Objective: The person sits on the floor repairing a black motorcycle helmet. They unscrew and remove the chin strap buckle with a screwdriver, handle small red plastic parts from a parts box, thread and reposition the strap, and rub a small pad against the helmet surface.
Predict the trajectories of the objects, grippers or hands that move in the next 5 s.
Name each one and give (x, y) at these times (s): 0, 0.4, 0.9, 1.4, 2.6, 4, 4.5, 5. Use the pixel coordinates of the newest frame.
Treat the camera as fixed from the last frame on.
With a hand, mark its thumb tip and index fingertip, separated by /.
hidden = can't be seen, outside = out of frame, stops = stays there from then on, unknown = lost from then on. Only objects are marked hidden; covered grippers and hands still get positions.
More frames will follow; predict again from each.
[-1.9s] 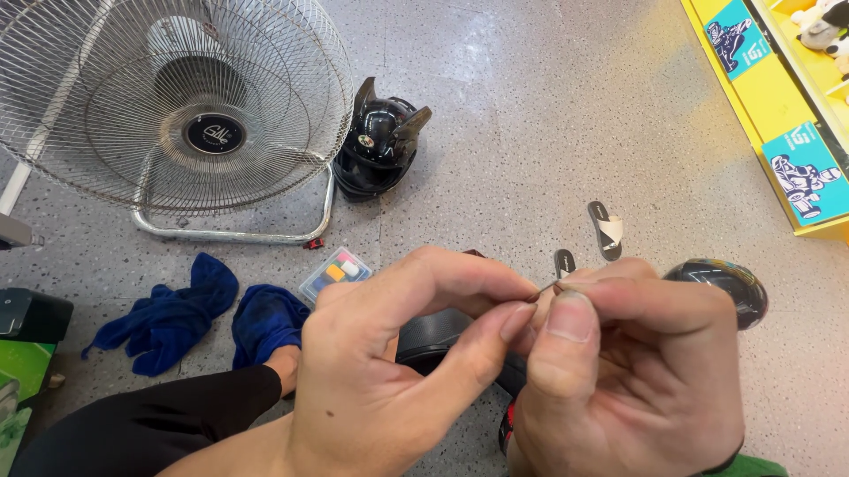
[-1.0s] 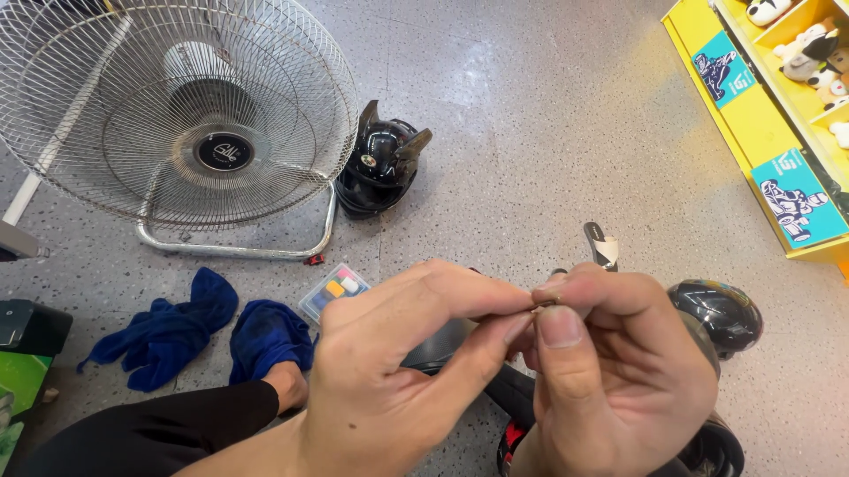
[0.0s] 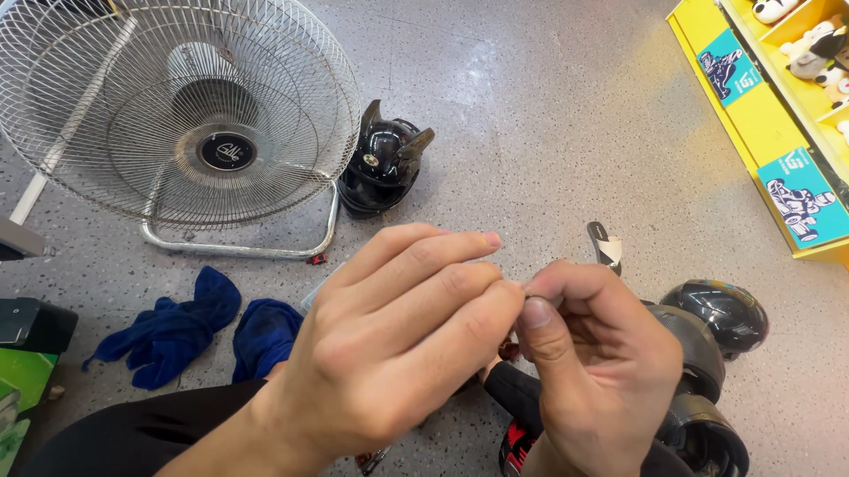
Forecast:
left hand: (508, 338)/(504, 288) (501, 304)/(499, 290) (470, 256)/(478, 252) (433, 326)/(433, 309) (410, 405)/(406, 399) outside (326, 476)/(325, 474) (358, 469)/(360, 459)
right hand: (529, 299)/(533, 290) (521, 306)/(523, 292) (493, 346)/(491, 338) (470, 401)/(466, 399) (452, 404)/(445, 412) outside outside (428, 452)/(439, 437)

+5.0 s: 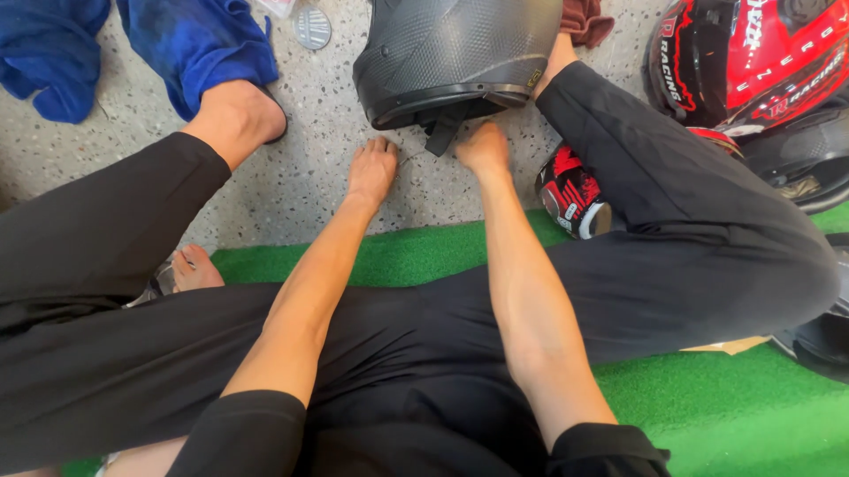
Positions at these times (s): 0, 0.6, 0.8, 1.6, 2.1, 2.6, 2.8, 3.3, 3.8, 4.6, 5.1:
small metal thread snips: (391, 180) (391, 180) (391, 180) (400, 175) (406, 172) (462, 165) (487, 153) (510, 171) (488, 201) (443, 189) (443, 188)
green spool of black thread: hidden hidden (473, 149) (517, 169) (559, 166) (563, 172) (574, 170) (607, 172) (638, 173) (754, 184) (758, 189)
left hand: (388, 164)/(389, 153) (392, 205)/(392, 204) (376, 195)/(374, 193) (377, 190)/(376, 179) (388, 195)/(389, 185) (458, 170)/(472, 132) (478, 158)/(487, 149) (516, 174)/(531, 136) (479, 204)/(481, 199) (423, 190)/(442, 187) (424, 187)/(438, 184)
right hand: (468, 145)/(482, 126) (457, 129)/(466, 120) (467, 130)/(469, 123) (521, 159)/(518, 131) (563, 155)/(547, 138) (568, 157)/(550, 147) (577, 155)/(559, 145) (618, 153)/(593, 139) (647, 154)/(626, 138) (768, 165)/(768, 142) (770, 170)/(767, 147)

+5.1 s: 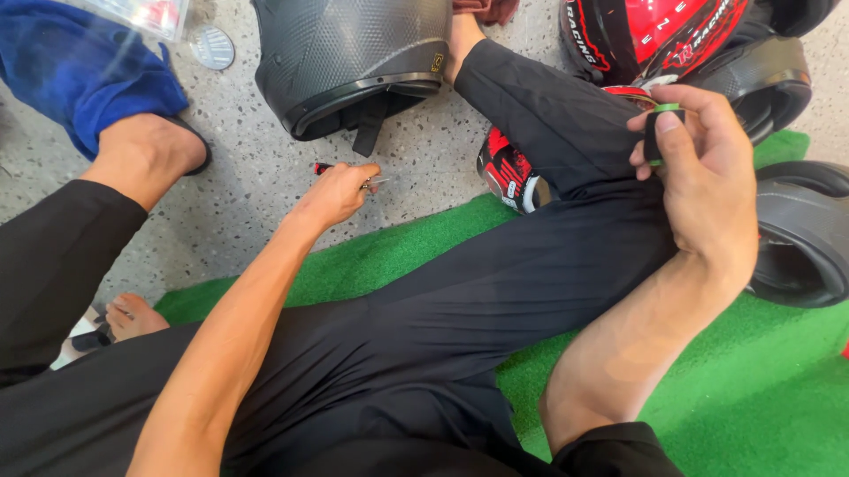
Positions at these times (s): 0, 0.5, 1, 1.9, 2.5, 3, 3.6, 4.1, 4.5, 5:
small metal thread snips: (373, 184) (396, 157) (579, 142) (595, 148) (600, 174) (598, 169) (397, 190) (329, 142) (284, 110) (235, 116)
green spool of black thread: (658, 135) (664, 135) (668, 138) (673, 148) (683, 155) (676, 156) (780, 137) hidden hidden hidden
left hand: (360, 186)/(374, 181) (396, 173)/(385, 148) (554, 157)/(558, 100) (548, 166)/(565, 99) (559, 200)/(574, 134) (565, 194)/(575, 135) (378, 206)/(376, 199) (339, 217)/(338, 216) (279, 144)/(277, 134) (333, 136)/(319, 124)
right hand: (664, 115)/(659, 93) (671, 115)/(665, 91) (678, 116)/(670, 99) (683, 128)/(679, 100) (694, 135)/(692, 104) (686, 137)/(685, 110) (785, 132)/(796, 103) unknown

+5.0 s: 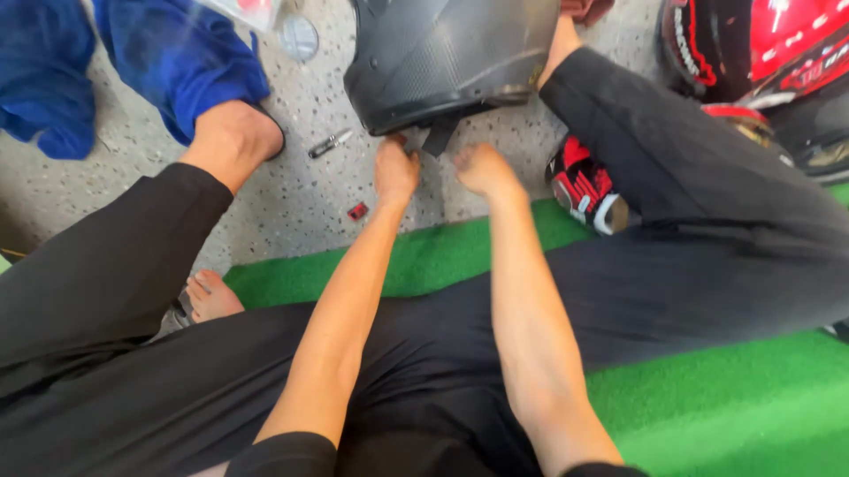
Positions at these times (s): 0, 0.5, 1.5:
black carbon-pattern motorcycle helmet: (452, 56) (475, 58) (466, 53)
left hand: (413, 153)/(401, 139) (395, 163)/(387, 152) (327, 131)/(326, 120)
right hand: (462, 173)/(462, 164) (431, 167)/(441, 168) (387, 177)/(384, 181)

